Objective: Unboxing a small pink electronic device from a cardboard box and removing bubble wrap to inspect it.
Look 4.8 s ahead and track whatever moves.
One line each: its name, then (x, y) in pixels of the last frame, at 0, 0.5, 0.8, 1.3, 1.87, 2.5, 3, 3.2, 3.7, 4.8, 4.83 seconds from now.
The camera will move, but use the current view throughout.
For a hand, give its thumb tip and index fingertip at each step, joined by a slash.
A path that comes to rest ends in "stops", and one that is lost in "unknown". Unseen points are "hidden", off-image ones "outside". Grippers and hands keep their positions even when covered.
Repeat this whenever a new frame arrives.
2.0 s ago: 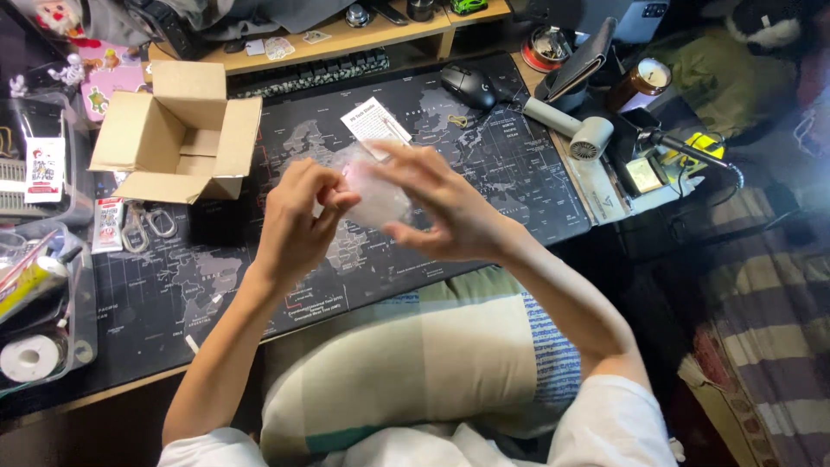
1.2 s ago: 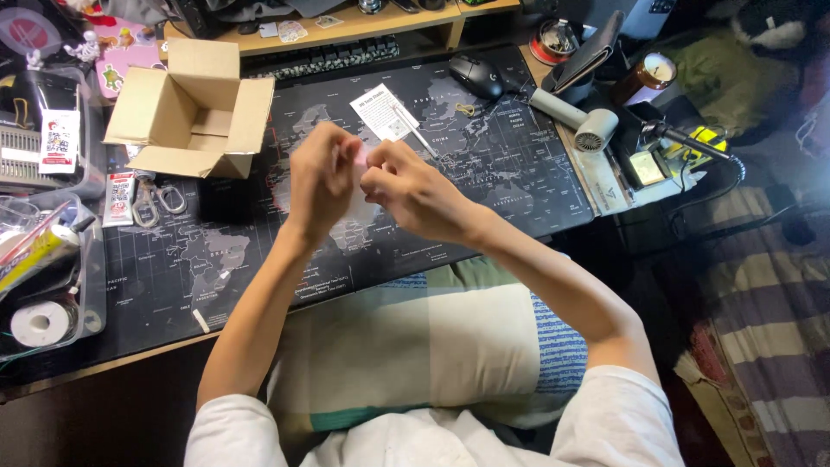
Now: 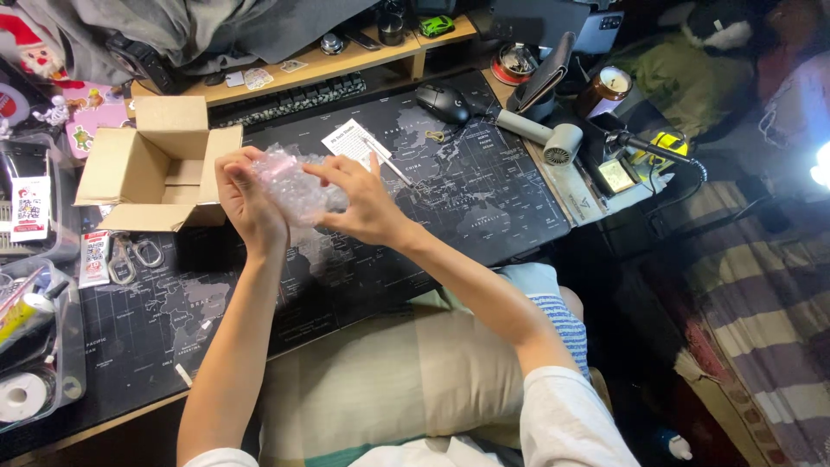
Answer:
pink and white electronic device: (285, 176) (342, 151) (346, 148) (355, 150) (365, 149) (358, 162) (335, 173) (324, 165) (321, 171) (323, 196) (323, 195)
clear bubble wrap: (301, 189) (196, 164) (75, 143) (194, 191) (185, 159) (201, 158) stops
open cardboard box: (163, 166) (163, 166) (163, 166) (164, 169) (162, 148) (185, 143) stops
left hand: (229, 165)/(257, 169) (87, 208)/(129, 182) outside (196, 165)/(184, 192) (190, 135)/(185, 128) (304, 152)/(300, 124) (333, 174)/(319, 137) (323, 172)/(298, 144) (322, 174)/(296, 143) (338, 198)/(320, 171) (339, 198)/(321, 170)
right hand: (303, 220)/(302, 166) (335, 185)/(335, 121) (356, 171)/(336, 136) (368, 153)/(325, 143) (386, 138)/(331, 147) (380, 138)/(332, 169) (361, 139)/(335, 185) (330, 170)/(328, 170) (332, 171)/(324, 172) (337, 205)/(332, 172) (337, 205)/(332, 172)

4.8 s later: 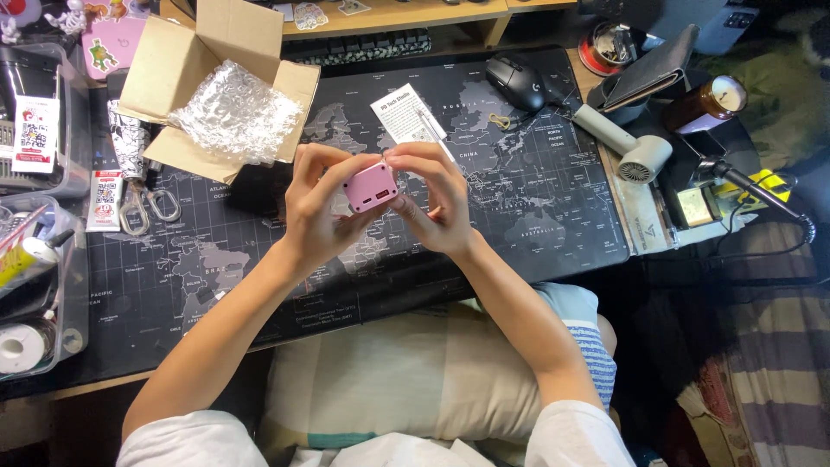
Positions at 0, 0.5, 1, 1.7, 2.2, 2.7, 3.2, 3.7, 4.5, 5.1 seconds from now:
pink and white electronic device: (371, 187) (369, 185) (353, 178) (363, 187) (363, 183) (361, 185) (362, 173) (379, 177) (388, 183) (412, 190)
left hand: (387, 190)/(375, 158) (391, 198)/(378, 162) (332, 150)/(354, 160) (345, 148)/(371, 166) (342, 147)/(358, 166) (345, 148)/(361, 168) (345, 168)/(349, 124) (392, 212)/(370, 133) (400, 217)/(373, 150) (401, 217)/(409, 183)
right hand: (386, 202)/(387, 162) (419, 184)/(389, 156) (371, 210)/(368, 136) (365, 211)/(364, 173) (371, 196)/(366, 165) (370, 200)/(369, 164) (374, 194)/(376, 153) (515, 338)/(502, 291) outside outside

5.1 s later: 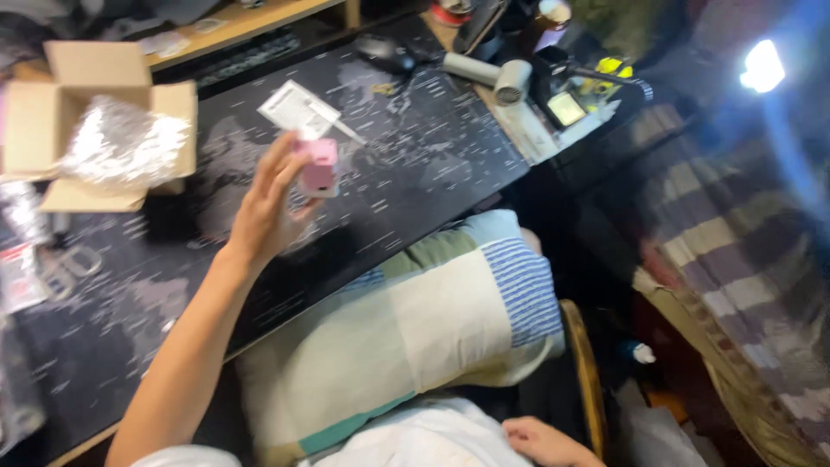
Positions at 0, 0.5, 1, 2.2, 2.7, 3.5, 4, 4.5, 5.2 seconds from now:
pink and white electronic device: (318, 167) (327, 187) (353, 185) hidden hidden outside (648, 12) outside outside
coiled gray charging cable: hidden hidden hidden hidden hidden (591, 25) (600, 42) (622, 5) outside
left hand: (320, 198)/(309, 158) (344, 213)/(311, 171) (367, 210)/(354, 166) unknown
right hand: (510, 442)/(516, 445) (602, 210)/(588, 225) (641, 165)/(623, 168) unknown

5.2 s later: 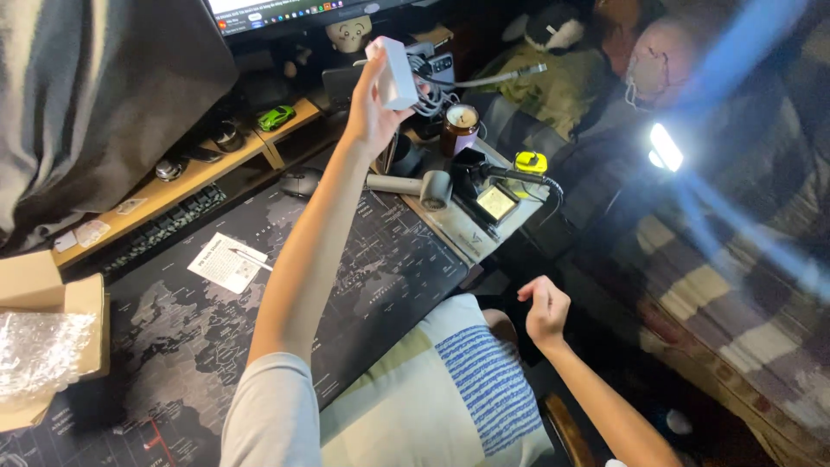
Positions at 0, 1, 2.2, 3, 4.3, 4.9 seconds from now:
pink and white electronic device: (393, 73) (306, 152) (322, 222) (318, 227) (314, 201) (315, 198)
coiled gray charging cable: (433, 86) (361, 134) (391, 152) stops
left hand: (385, 58)/(407, 55) (325, 176)/(311, 139) (340, 238)/(325, 200) (338, 233)/(309, 212) (314, 218)/(293, 169) (311, 210)/(296, 167)
right hand: (538, 281)/(520, 293) (353, 136)/(338, 115) (333, 210)/(339, 204) (345, 214)/(343, 204) (355, 207)/(361, 204) (353, 209)/(362, 205)

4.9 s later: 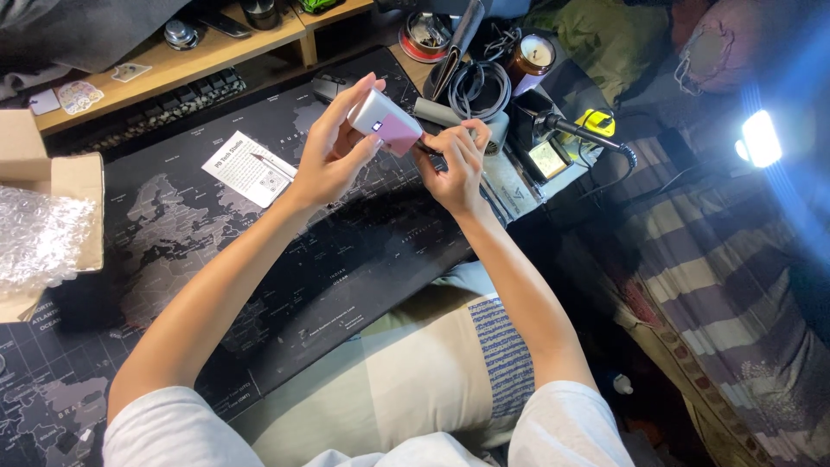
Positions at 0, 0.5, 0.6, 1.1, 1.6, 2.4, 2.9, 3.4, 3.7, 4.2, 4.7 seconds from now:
pink and white electronic device: (386, 123) (388, 122) (388, 123) (389, 120) (388, 121) (388, 119) (388, 119) (388, 117) (403, 122) (558, 39) (565, 28)
left hand: (379, 137)/(373, 80) (376, 132)/(375, 77) (377, 130)/(375, 76) (377, 129)/(376, 75) (377, 128)/(376, 75) (376, 128)/(375, 74) (377, 128)/(375, 74) (376, 127)/(374, 75) (372, 128)/(374, 74) (407, 175)/(426, 160) (409, 181)/(428, 172)
right hand: (412, 144)/(425, 141) (413, 143)/(425, 142) (413, 142)/(425, 142) (413, 142)/(425, 141) (412, 143)/(424, 141) (414, 142)/(425, 139) (416, 139)/(427, 140) (422, 137)/(427, 136) (439, 129)/(443, 126) (539, 77)/(513, 76) (554, 63)/(525, 46)

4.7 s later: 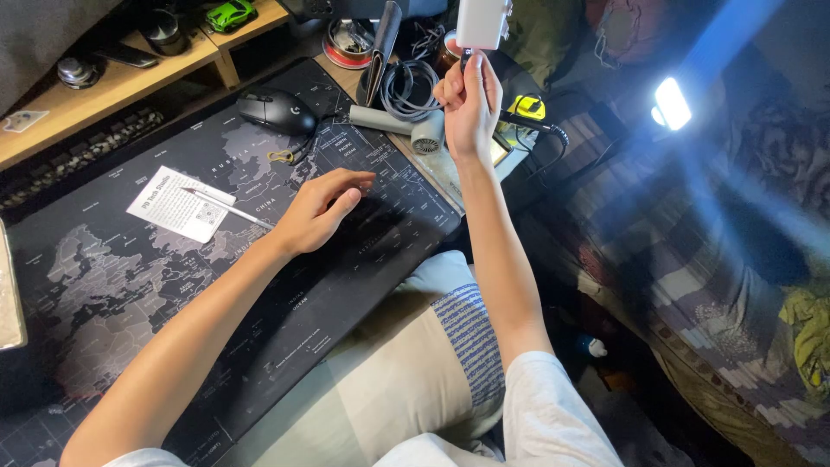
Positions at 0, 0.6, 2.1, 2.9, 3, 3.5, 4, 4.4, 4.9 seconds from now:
pink and white electronic device: (481, 21) (313, 127) (313, 137) (325, 122) (325, 123) (323, 141) (303, 139) (284, 127) (242, 246)
coiled gray charging cable: (410, 90) (402, 88) (403, 96) (403, 94) (403, 94) (405, 93) (410, 93) (419, 92) (452, 95)
left hand: (357, 191)/(375, 179) (329, 169)/(319, 126) (337, 165)/(310, 133) (333, 157)/(326, 153) (335, 159)/(328, 155) (341, 166)/(293, 122) (322, 149)/(281, 115) (281, 134)/(273, 99) (262, 275)/(222, 224)
right hand: (477, 56)/(447, 43) (358, 139)/(356, 127) (349, 143)/(350, 137) (365, 133)/(360, 126) (365, 133)/(359, 126) (352, 164)/(362, 141) (352, 144)/(364, 154) (367, 146)/(372, 156) (496, 15)/(508, 25)

